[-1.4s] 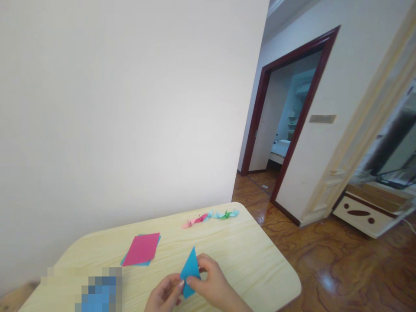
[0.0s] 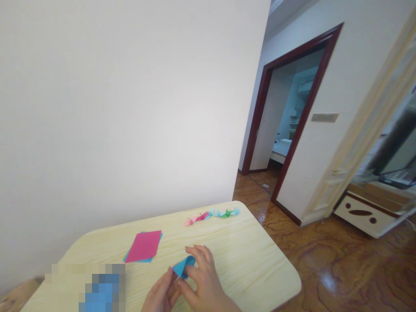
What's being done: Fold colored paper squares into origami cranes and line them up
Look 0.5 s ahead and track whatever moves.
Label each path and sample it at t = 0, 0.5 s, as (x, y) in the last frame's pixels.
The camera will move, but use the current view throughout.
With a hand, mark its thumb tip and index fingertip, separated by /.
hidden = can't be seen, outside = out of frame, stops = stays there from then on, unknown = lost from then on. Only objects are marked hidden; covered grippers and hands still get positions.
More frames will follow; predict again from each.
right hand: (183, 283)/(180, 277) (180, 292)/(177, 279)

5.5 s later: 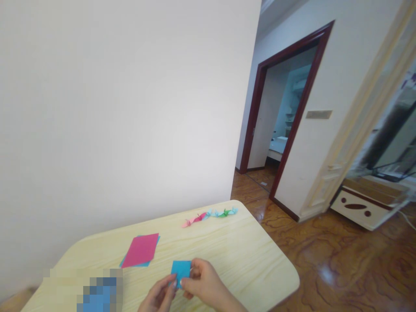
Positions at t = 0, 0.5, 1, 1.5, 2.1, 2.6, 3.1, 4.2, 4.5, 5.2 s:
folded blue origami paper: (181, 272) (182, 276) (182, 283) (184, 274) (181, 275) (180, 275) (182, 284) (176, 288) (176, 287) (183, 288)
right hand: (177, 284)/(183, 275) (184, 290)/(184, 273) (182, 272)/(188, 280) (188, 259)/(189, 274) (185, 282)/(181, 269) (180, 291)/(180, 268) (181, 281)/(185, 269) (180, 280)/(182, 267) (178, 279)/(182, 265) (184, 266)/(186, 275)

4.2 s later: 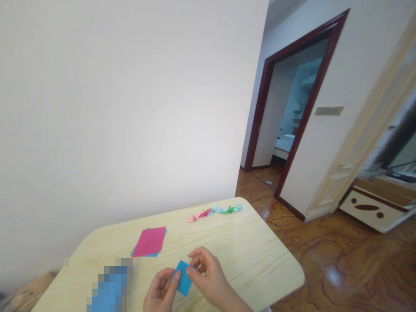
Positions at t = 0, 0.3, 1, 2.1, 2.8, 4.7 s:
folded blue origami paper: (184, 277) (184, 276) (191, 278) (183, 276) (193, 280) (192, 274)
right hand: (187, 270)/(189, 258) (186, 269)/(189, 257) (191, 258)/(193, 266) (190, 261)/(191, 276) (192, 273)/(194, 269) (198, 272)/(192, 274)

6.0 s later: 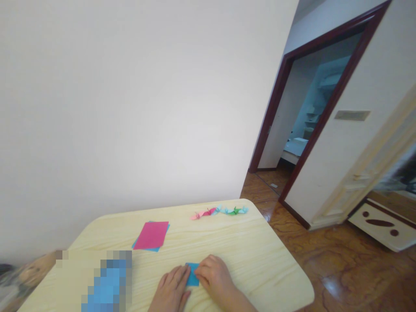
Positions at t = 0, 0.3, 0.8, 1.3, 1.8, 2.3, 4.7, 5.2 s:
left hand: (187, 290)/(191, 271) (186, 290)/(193, 271) (184, 288)/(194, 269) (180, 287)/(194, 269) (177, 286)/(190, 273) (189, 282)/(194, 274) unknown
right hand: (197, 277)/(195, 277) (197, 276)/(195, 278) (199, 285)/(195, 280) (208, 285)/(200, 284) (201, 281)/(196, 274) (209, 271)/(201, 270) (195, 267)/(198, 259) (205, 262)/(200, 258)

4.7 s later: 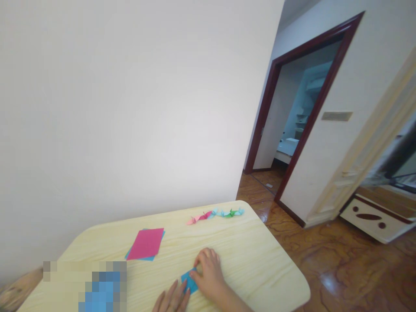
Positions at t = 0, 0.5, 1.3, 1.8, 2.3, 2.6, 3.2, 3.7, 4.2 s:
folded blue origami paper: (190, 282) (190, 281) (190, 280) (192, 279) (196, 277) (197, 276) (196, 280) stops
right hand: (192, 274)/(195, 266) (202, 268)/(197, 265) (197, 275)/(195, 277) (198, 278)/(193, 267) (200, 272)/(198, 264) (200, 271)/(199, 264) (199, 274)/(195, 277) (200, 275)/(196, 279) (201, 284)/(198, 281)

